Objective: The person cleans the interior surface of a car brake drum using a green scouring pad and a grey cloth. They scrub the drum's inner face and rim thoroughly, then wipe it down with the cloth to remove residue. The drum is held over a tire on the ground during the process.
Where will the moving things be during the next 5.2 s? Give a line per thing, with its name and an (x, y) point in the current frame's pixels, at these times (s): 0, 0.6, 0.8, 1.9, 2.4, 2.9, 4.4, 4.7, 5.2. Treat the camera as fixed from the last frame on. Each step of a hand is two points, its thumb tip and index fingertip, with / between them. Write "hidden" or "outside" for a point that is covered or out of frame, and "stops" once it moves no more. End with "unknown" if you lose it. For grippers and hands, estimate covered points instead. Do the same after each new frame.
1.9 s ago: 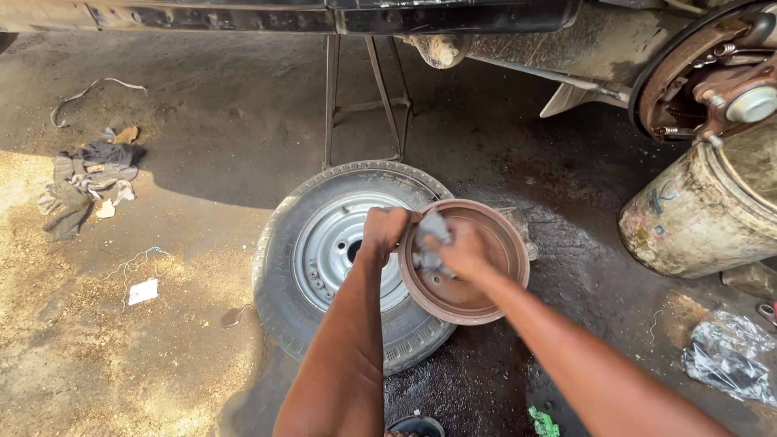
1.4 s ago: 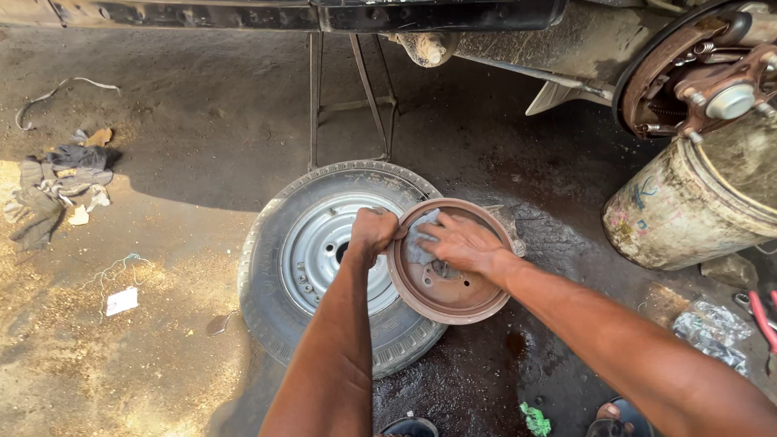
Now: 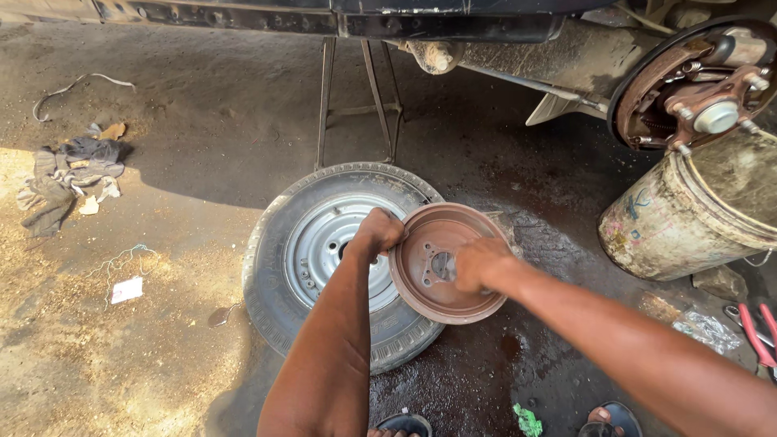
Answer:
rusty brake drum: (450, 263) (450, 266) (450, 262) (447, 264) (448, 264) (451, 262) (444, 262) (453, 251) (539, 207)
grey cloth: (450, 267) (446, 283) (417, 250) (418, 274) (443, 245) (424, 223) (368, 289) (380, 272) (473, 176)
left hand: (395, 229)/(392, 239) (396, 234)/(393, 241) (397, 230)/(391, 239) (394, 230)/(393, 238) (402, 230)/(397, 238) (399, 229)/(394, 234) (410, 269)/(387, 273) (417, 258)/(402, 246) (471, 219)/(476, 201)
right hand: (462, 275)/(468, 263) (467, 278)/(444, 280) (421, 248)/(408, 229) (434, 287)/(417, 272) (466, 260)/(468, 259) (431, 241)/(436, 219) (489, 257)/(490, 242) (501, 250)/(500, 230) (592, 217)/(605, 215)

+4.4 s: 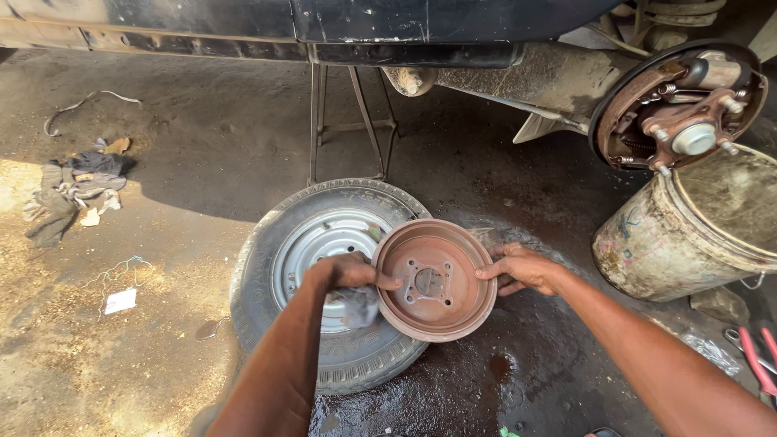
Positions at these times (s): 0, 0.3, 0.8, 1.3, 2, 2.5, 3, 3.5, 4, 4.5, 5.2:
rusty brake drum: (433, 279) (442, 268) (527, 226) (527, 250) (518, 219) (431, 269) (426, 278) (429, 275) (428, 278) (430, 277) (432, 274)
grey cloth: (356, 305) (366, 288) (460, 194) (474, 225) (465, 195) (361, 283) (403, 248) (407, 283) (488, 241) (468, 231) (444, 229)
left hand: (397, 285)/(377, 288) (402, 275)/(390, 262) (458, 237)/(462, 219) (463, 251)/(473, 233) (456, 230)/(462, 212) (381, 268)/(381, 261) (409, 202)/(391, 221) (389, 248)/(373, 250) (387, 250)/(377, 251) (387, 217)/(378, 254) (370, 202)/(387, 243)
right hand: (478, 275)/(483, 260) (491, 268)/(492, 248) (584, 236)/(597, 235) (579, 272)/(588, 262) (563, 248)/(579, 239) (477, 259)/(482, 232) (448, 242)/(454, 225) (416, 312)/(405, 289) (498, 262)/(489, 231) (465, 231)/(485, 230) (455, 248)/(444, 229)

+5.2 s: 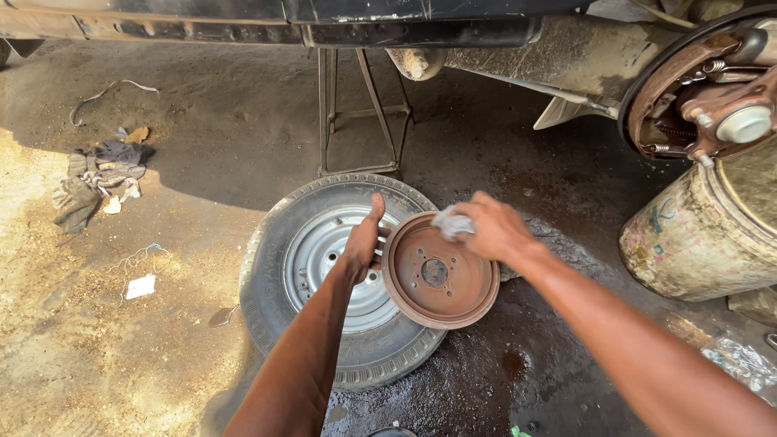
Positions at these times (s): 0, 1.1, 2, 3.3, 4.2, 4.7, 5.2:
grey cloth: (453, 223) (448, 297) (436, 231) (452, 278) (439, 304) (480, 251) (437, 246)
left hand: (374, 194)/(392, 236) (400, 215)/(394, 244) (395, 241)/(393, 245) (393, 236)/(387, 243) (390, 242)/(384, 246) (392, 241)/(386, 244) (393, 230)/(391, 234)
right hand: (464, 243)/(453, 223) (475, 291)/(460, 293) (459, 265)/(459, 253) (459, 274)/(452, 232) (433, 305)/(427, 293) (463, 296)/(464, 288) (434, 234)/(453, 231)

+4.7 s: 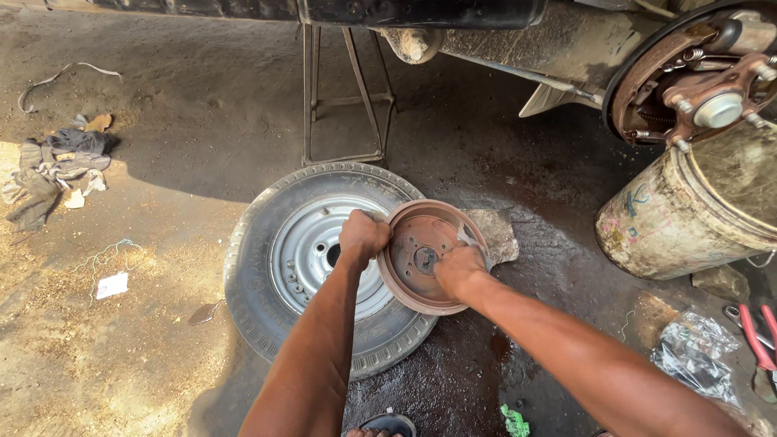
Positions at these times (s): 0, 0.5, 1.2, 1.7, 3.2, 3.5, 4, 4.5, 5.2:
grey cloth: (466, 238) (425, 233) (421, 214) (463, 290) (406, 308) (426, 214) (307, 271) (289, 304) (289, 304)
green scouring pad: hidden hidden hidden hidden hidden hidden (372, 220) (381, 217) (395, 213)
left hand: (380, 229)/(374, 233) (381, 218)/(379, 223) (386, 223)/(367, 223) (388, 226)/(374, 223) (387, 192)/(387, 224) (382, 189)/(374, 223) (313, 233)/(302, 240) (341, 227)/(328, 227) (395, 195)/(397, 213)
right hand: (451, 282)/(451, 275) (421, 222)/(440, 218) (442, 238)/(405, 232) (469, 277)/(452, 274) (414, 313)/(402, 317) (418, 213)/(419, 192) (376, 212)/(384, 201) (369, 219)/(372, 215) (398, 194)/(393, 199)

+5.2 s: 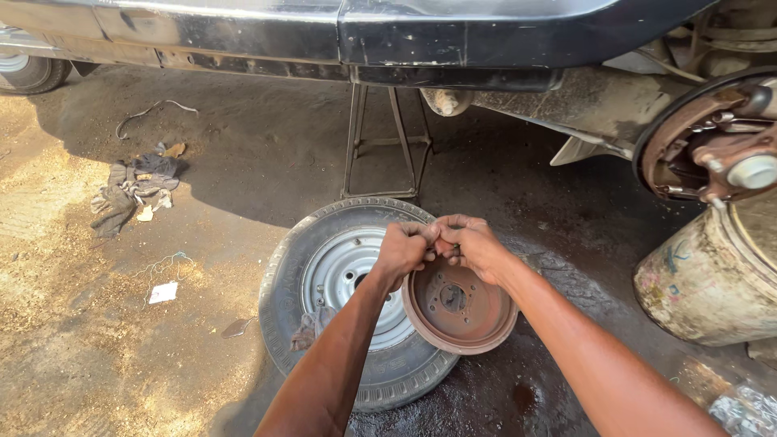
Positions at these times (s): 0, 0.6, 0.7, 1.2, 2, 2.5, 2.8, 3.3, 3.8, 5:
rusty brake drum: (460, 299) (460, 299) (460, 299) (467, 290) stops
green scouring pad: (435, 243) (434, 265) (434, 268) (433, 284) (436, 294) (435, 286) (441, 300) (439, 283) (436, 290) (462, 301)
left hand: (436, 226)/(437, 243) (448, 258)/(434, 258) (441, 263)/(427, 271) (408, 260)/(413, 282) (414, 263)/(416, 284) stops
right hand: (439, 225)/(434, 229) (455, 255)/(450, 260) (448, 260)/(450, 264) (422, 279)/(434, 287) (425, 288)/(431, 300) (425, 275)/(430, 293) (427, 288)/(432, 298) (428, 277)/(432, 295) (423, 279)/(429, 283) (449, 311)/(461, 320)

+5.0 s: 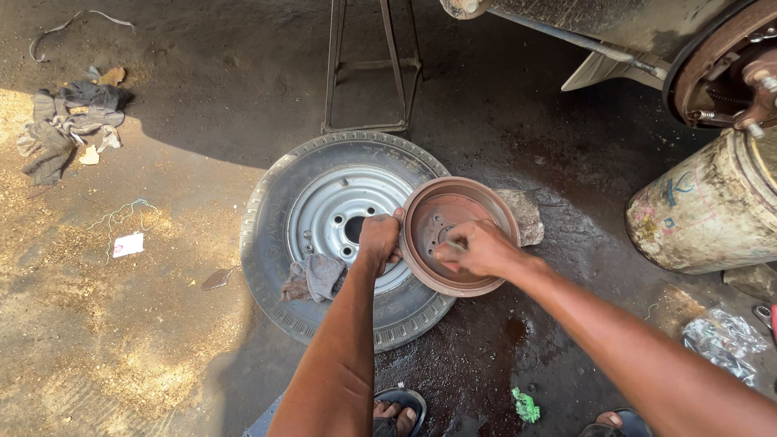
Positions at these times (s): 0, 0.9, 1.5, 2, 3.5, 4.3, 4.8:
green scouring pad: (454, 246) (469, 265) (488, 267) (499, 261) (470, 268) (431, 257) (425, 253)
left hand: (402, 209)/(404, 232) (404, 208)/(407, 229) (404, 202)/(393, 215) (399, 201)/(397, 219) (394, 207)/(400, 228) (389, 217)/(399, 230) (367, 217)/(383, 232)
right hand: (441, 259)/(453, 266) (460, 291)/(467, 284) (480, 281)/(475, 281) (502, 271)/(487, 270) (453, 280)/(459, 281) (414, 260)/(431, 265) (405, 254)/(419, 255)

